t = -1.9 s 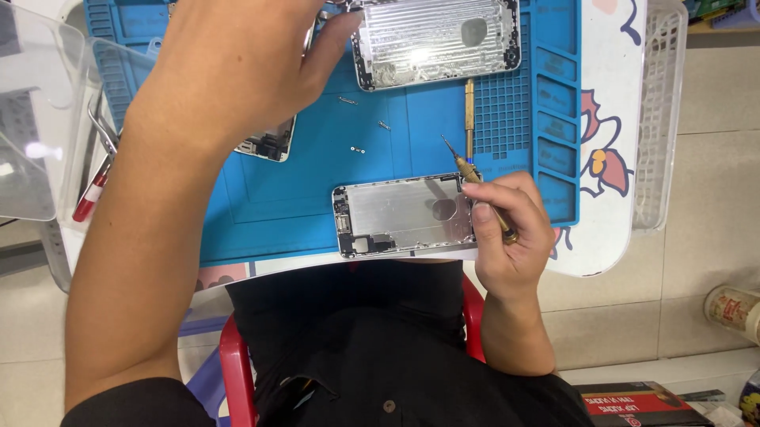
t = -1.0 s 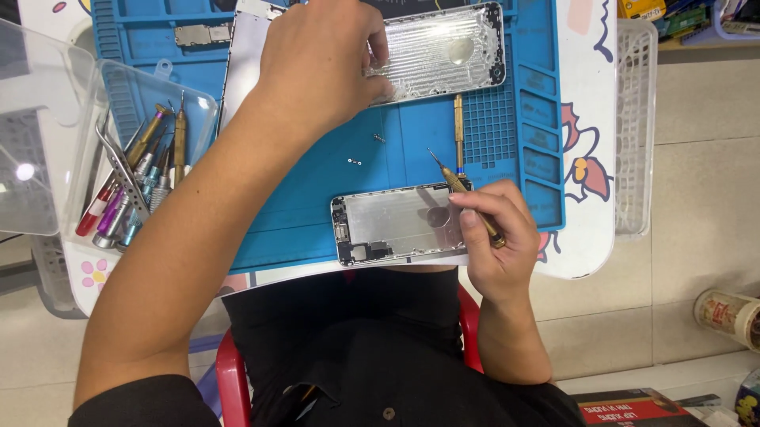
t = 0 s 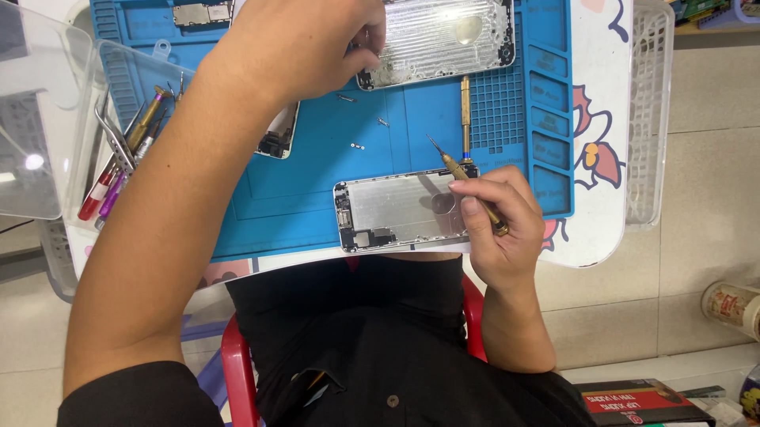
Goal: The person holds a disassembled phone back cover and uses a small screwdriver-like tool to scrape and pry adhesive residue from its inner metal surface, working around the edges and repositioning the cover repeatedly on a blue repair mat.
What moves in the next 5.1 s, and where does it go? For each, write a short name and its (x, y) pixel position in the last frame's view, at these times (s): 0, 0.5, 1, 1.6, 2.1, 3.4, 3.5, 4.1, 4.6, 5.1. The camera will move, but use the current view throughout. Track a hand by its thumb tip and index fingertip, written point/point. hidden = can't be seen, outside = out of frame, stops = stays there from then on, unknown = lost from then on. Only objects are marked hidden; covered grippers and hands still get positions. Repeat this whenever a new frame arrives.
gold precision screwdriver: (468, 187) (466, 187) (471, 176) (418, 262) (392, 334) (408, 234) (409, 220) (422, 187) (424, 172) (408, 143)
left hand: (369, 59)/(364, 46) (370, 43)/(359, 37) (382, 75)/(366, 69) (332, 338)/(343, 341) (357, 355)/(379, 356) (368, 276)/(361, 270) (367, 260)/(359, 257) (380, 226)/(371, 226) (378, 219)/(370, 213) (374, 189)/(361, 174)
right hand: (464, 197)/(459, 185) (459, 197)/(455, 186) (471, 188)/(467, 179) (435, 281)/(409, 282) (368, 366)/(366, 356) (377, 269)/(386, 263) (381, 251)/(391, 246) (403, 220)/(409, 215) (410, 207)/(413, 205) (399, 179)/(403, 175)

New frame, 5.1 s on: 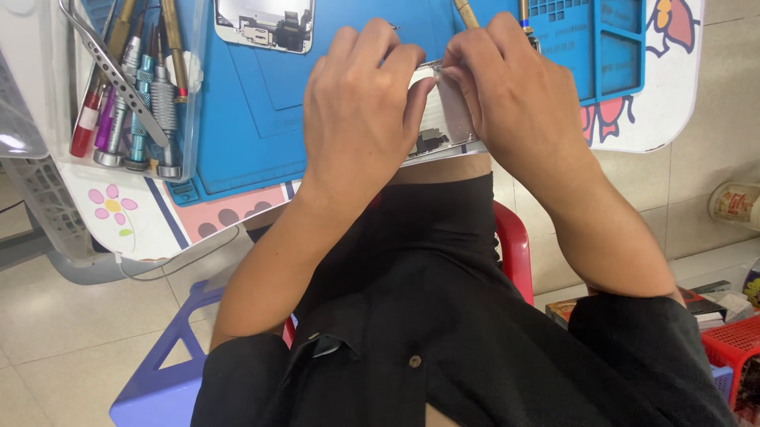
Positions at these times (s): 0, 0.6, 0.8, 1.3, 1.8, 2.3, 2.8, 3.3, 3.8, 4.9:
gold precision screwdriver: (470, 18) (465, 23) (495, 28) (500, 105) (498, 108) (493, 109) (490, 107) (489, 107) (487, 106) (632, 104)
silver phone back cover with black speaker module: (449, 104) (444, 106) (446, 107) (460, 96) (465, 101) (464, 102) (463, 101) (463, 103) (465, 103) (452, 113)
left hand: (429, 83)/(416, 60) (429, 69)/(425, 64) (429, 65)/(422, 65) (428, 63)/(427, 62) (426, 72)/(431, 62) (426, 69)/(430, 60) (424, 67)/(431, 59) (424, 66)/(433, 58) (424, 67)/(433, 61) (426, 70)/(432, 67)
right hand: (455, 71)/(461, 64) (445, 73)/(460, 68) (479, 70)/(474, 66) (493, 109)/(497, 86) (494, 108)/(498, 87) (488, 107)/(492, 91) (486, 107)/(487, 91) (482, 105)/(486, 89) (483, 107)/(488, 86) (645, 101)/(639, 98)

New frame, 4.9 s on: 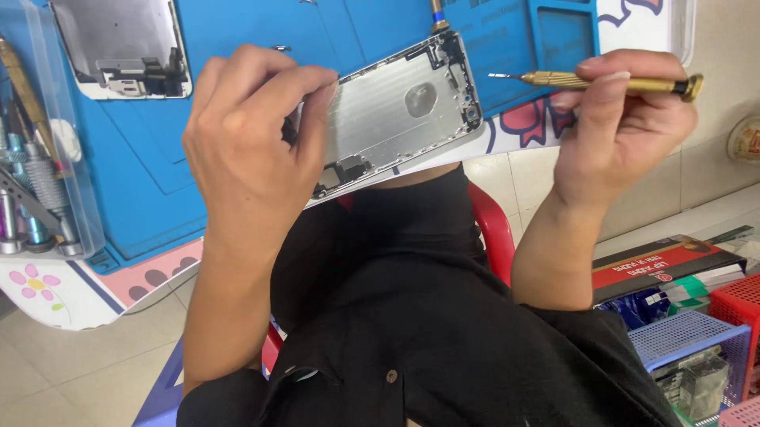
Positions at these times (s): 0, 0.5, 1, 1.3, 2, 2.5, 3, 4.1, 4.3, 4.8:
gold precision screwdriver: (594, 82) (577, 79) (573, 80) (582, 87) (423, 136) (424, 142) (422, 142) (417, 137) (418, 143) (403, 147)
silver phone back cover with black speaker module: (380, 121) (384, 110) (386, 110) (385, 114) (386, 97) (385, 96) (390, 100) (390, 109) (392, 114) (389, 119)
left hand: (323, 87)/(324, 85) (325, 82)/(329, 77) (328, 82)/(330, 77) (326, 84)/(327, 82) (331, 75)/(327, 66) (338, 86)/(333, 68) (341, 88)/(336, 71) (340, 85)/(336, 77) (341, 86)/(336, 80) (340, 92)/(336, 87)
right hand: (607, 80)/(605, 71) (575, 79)/(571, 60) (570, 82)/(564, 62) (584, 86)/(578, 71) (422, 133)/(414, 109) (424, 143)/(420, 128) (419, 138)/(415, 127) (404, 141)/(430, 140) (400, 150)/(430, 138) (394, 156)/(418, 144)

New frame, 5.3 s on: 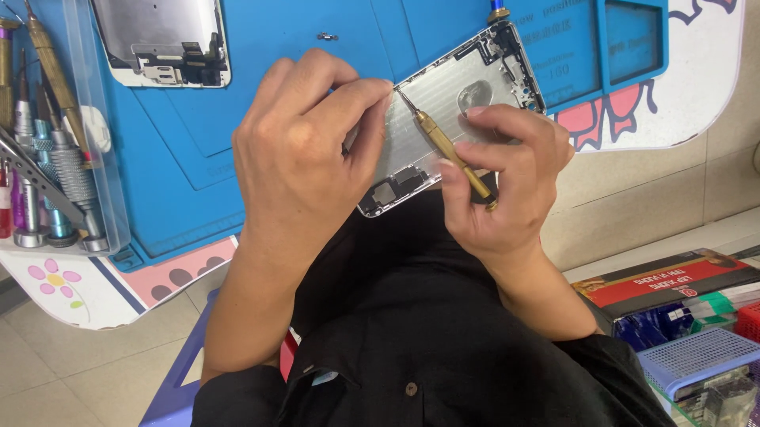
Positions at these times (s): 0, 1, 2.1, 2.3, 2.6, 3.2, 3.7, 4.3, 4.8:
gold precision screwdriver: (446, 147) (446, 156) (440, 149) (439, 148) (438, 149) (463, 144) (522, 121) (512, 143) (518, 151)
silver phone back cover with black speaker module: (435, 123) (431, 131) (424, 127) (424, 128) (424, 130) (419, 141) (432, 181) stops
left hand: (383, 94)/(381, 90) (382, 101)/(380, 95) (377, 94)/(374, 89) (375, 95)/(373, 90) (376, 94)/(374, 93) (365, 103)/(364, 99) (377, 79)/(362, 41) outside outside
right hand: (436, 156)/(469, 145) (441, 164)/(463, 159) (442, 156)/(461, 155) (431, 156)/(459, 156) (431, 154)/(459, 159) (459, 153)/(486, 153) (530, 154)/(554, 132) (513, 167)/(535, 143) (520, 168)/(540, 153)

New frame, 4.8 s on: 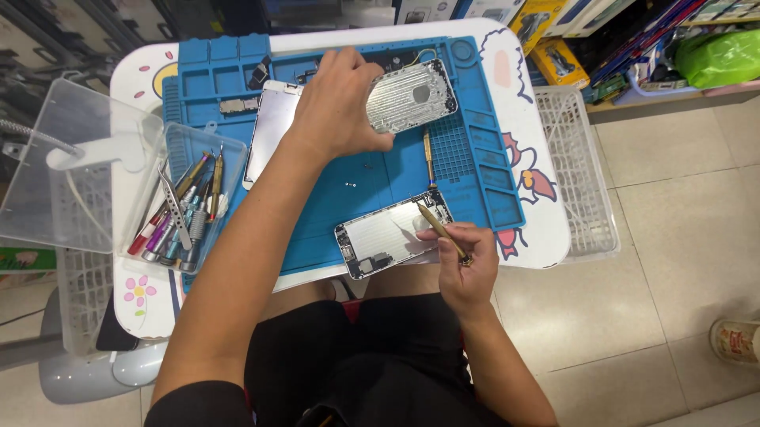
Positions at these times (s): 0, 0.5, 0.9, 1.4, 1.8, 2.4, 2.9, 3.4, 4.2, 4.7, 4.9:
gold precision screwdriver: (439, 229) (482, 269) (478, 362) outside outside outside outside outside (355, 423) (343, 397) (338, 386)
bare ribbed silver phone back cover: (398, 101) (391, 239) (351, 381) outside (347, 411) (354, 380) (346, 388) (344, 372) (342, 366) (332, 347) (325, 342)
left hand: (385, 139)/(377, 73) (353, 298)/(367, 212) outside/(370, 328) (290, 414)/(370, 365) (282, 374)/(357, 378) (295, 361)/(360, 351) (295, 367)/(365, 354) (293, 359)/(351, 344) (292, 354)/(348, 347) (285, 336)/(342, 331) (282, 331)/(347, 321)
right hand: (442, 238)/(451, 231) (487, 289)/(486, 282) (491, 389)/(483, 374) outside/(448, 412) outside outside outside/(379, 423) outside (353, 426)/(347, 416) (349, 399)/(335, 395) (342, 384)/(333, 382)

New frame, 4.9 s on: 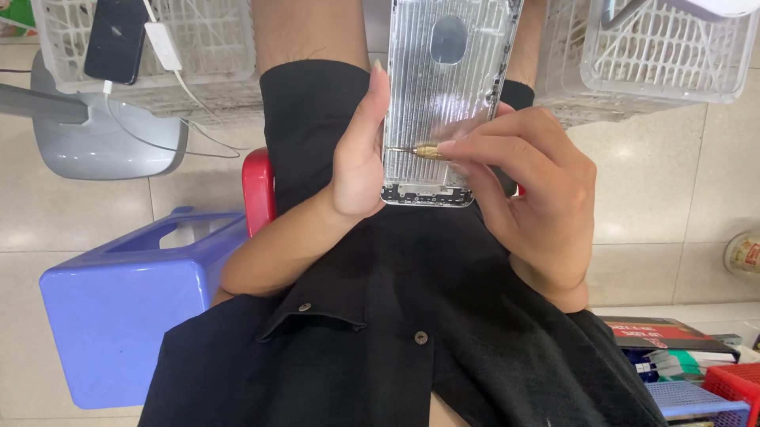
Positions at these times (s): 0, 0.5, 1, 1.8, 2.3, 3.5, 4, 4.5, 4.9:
gold precision screwdriver: (449, 154) (441, 141) (441, 144) (444, 142) (446, 142) (448, 143) (444, 146) (471, 139) (588, 37)
bare ribbed silver phone back cover: (445, 87) (441, 73) (440, 77) (436, 79) (437, 80) (436, 80) (437, 81) (435, 73) outside
left hand: (373, 69)/(467, 80) (366, 63)/(453, 70) (366, 63)/(443, 77) (364, 66)/(437, 72) (366, 69)/(437, 74) (366, 70)/(436, 73) (364, 67)/(462, 79) (363, 58)/(463, 68) outside
right hand: (448, 157)/(450, 142) (441, 150)/(443, 124) (437, 150)/(436, 125) (439, 148)/(438, 119) (437, 153)/(439, 118) (433, 152)/(441, 115) (441, 145)/(442, 131) (463, 148)/(478, 119) (572, 43)/(608, 8)

